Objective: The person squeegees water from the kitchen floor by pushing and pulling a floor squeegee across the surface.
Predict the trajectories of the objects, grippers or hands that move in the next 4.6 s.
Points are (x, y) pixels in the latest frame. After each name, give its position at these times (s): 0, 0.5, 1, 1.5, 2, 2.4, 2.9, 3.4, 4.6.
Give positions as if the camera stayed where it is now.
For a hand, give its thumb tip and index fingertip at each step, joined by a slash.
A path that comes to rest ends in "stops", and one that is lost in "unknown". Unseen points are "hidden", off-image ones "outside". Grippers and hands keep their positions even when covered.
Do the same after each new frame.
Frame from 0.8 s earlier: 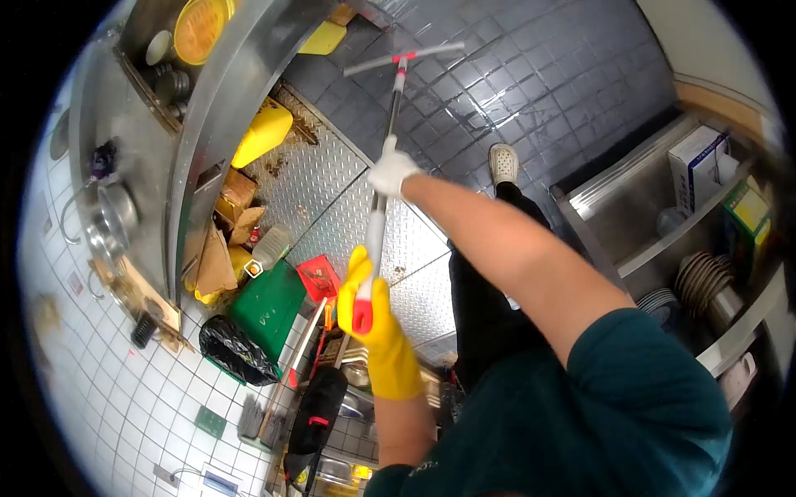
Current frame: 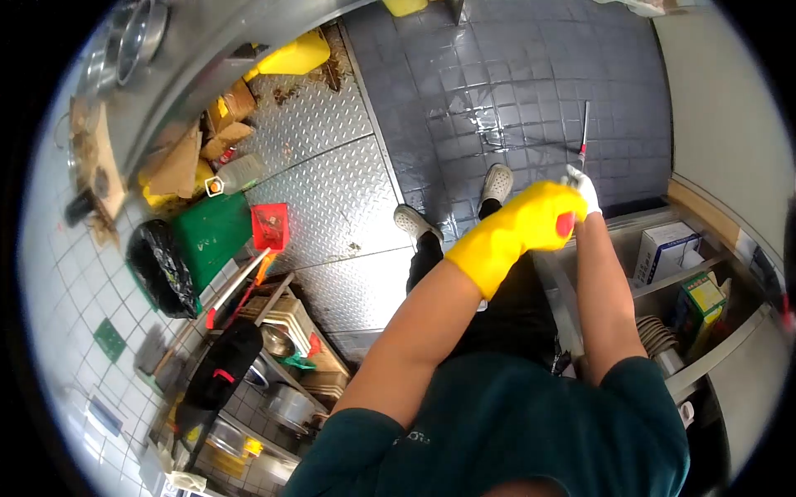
long-handled floor squeegee with red trim: (578, 173) (327, 198) (242, 269) (280, 301) (246, 383) (267, 381) (261, 368) (261, 368) hidden
left hand: (563, 225)/(576, 211) (265, 268)/(267, 248) (214, 336)/(209, 321) (260, 362)/(250, 353) (243, 408)/(244, 407) (247, 401)/(252, 401) (262, 386)/(263, 395) (267, 383)/(268, 387) (119, 119)/(125, 120)
right hand: (564, 167)/(560, 173) (329, 188)/(339, 178) (244, 268)/(246, 268) (278, 288)/(290, 274) (263, 322)/(269, 295) (467, 169)/(465, 156) (528, 205)/(529, 191) (500, 239)/(519, 187) (540, 29)/outside

